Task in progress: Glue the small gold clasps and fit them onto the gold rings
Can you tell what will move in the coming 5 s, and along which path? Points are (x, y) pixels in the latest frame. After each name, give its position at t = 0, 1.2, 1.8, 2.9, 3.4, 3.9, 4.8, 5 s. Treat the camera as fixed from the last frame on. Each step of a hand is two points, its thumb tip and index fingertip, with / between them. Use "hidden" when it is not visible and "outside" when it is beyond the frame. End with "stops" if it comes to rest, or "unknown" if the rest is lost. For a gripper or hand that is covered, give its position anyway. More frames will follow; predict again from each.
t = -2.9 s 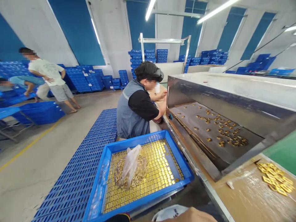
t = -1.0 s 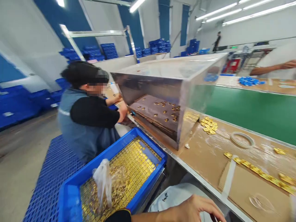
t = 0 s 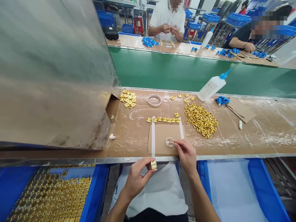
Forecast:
small gold square clasp: (154, 165) (164, 152) (163, 152) stops
thin glue applicator stick: (173, 142) (173, 141) (175, 142) (170, 153) (169, 153) stops
left hand: (155, 168)/(156, 162) (165, 155)/(167, 150) stops
right hand: (175, 143)/(172, 144) (177, 140)/(173, 141) (180, 140)/(176, 141) (176, 151)/(172, 152) (173, 152)/(170, 153) (172, 153)/(168, 152) stops

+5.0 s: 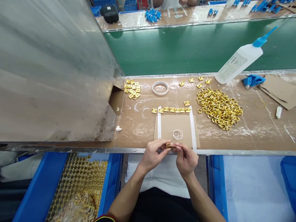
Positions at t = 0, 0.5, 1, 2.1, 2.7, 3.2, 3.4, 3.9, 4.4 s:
thin glue applicator stick: (173, 147) (174, 147) (174, 147) (174, 147) (174, 148) (174, 147) (174, 147) (185, 136) (179, 135)
right hand: (178, 147)/(174, 145) (178, 147)/(173, 145) (179, 147)/(174, 146) (179, 148)/(174, 146) (179, 150)/(174, 147) (179, 149)/(174, 147) (179, 149)/(173, 148) (191, 139)/(186, 137) (183, 133)/(177, 133)

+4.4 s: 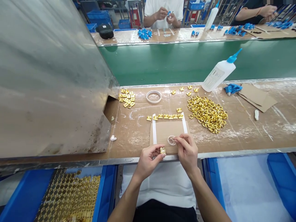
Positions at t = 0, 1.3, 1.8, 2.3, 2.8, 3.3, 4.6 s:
thin glue applicator stick: (173, 140) (171, 151) stops
right hand: (177, 139)/(171, 139) (176, 150)/(172, 149) (174, 150)/(169, 149) (173, 150)/(168, 149) (173, 149)/(168, 149) (174, 149)/(169, 149) (175, 151)/(169, 151)

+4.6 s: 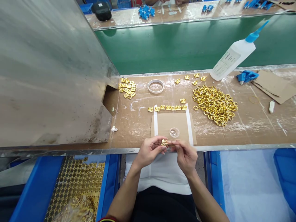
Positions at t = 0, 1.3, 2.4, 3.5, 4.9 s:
thin glue applicator stick: (171, 144) (176, 134) (183, 137) (170, 143) (170, 143)
right hand: (177, 143)/(171, 144) (179, 132)/(172, 134) (192, 133)/(184, 134) (175, 142)/(170, 141) (175, 143)/(169, 143)

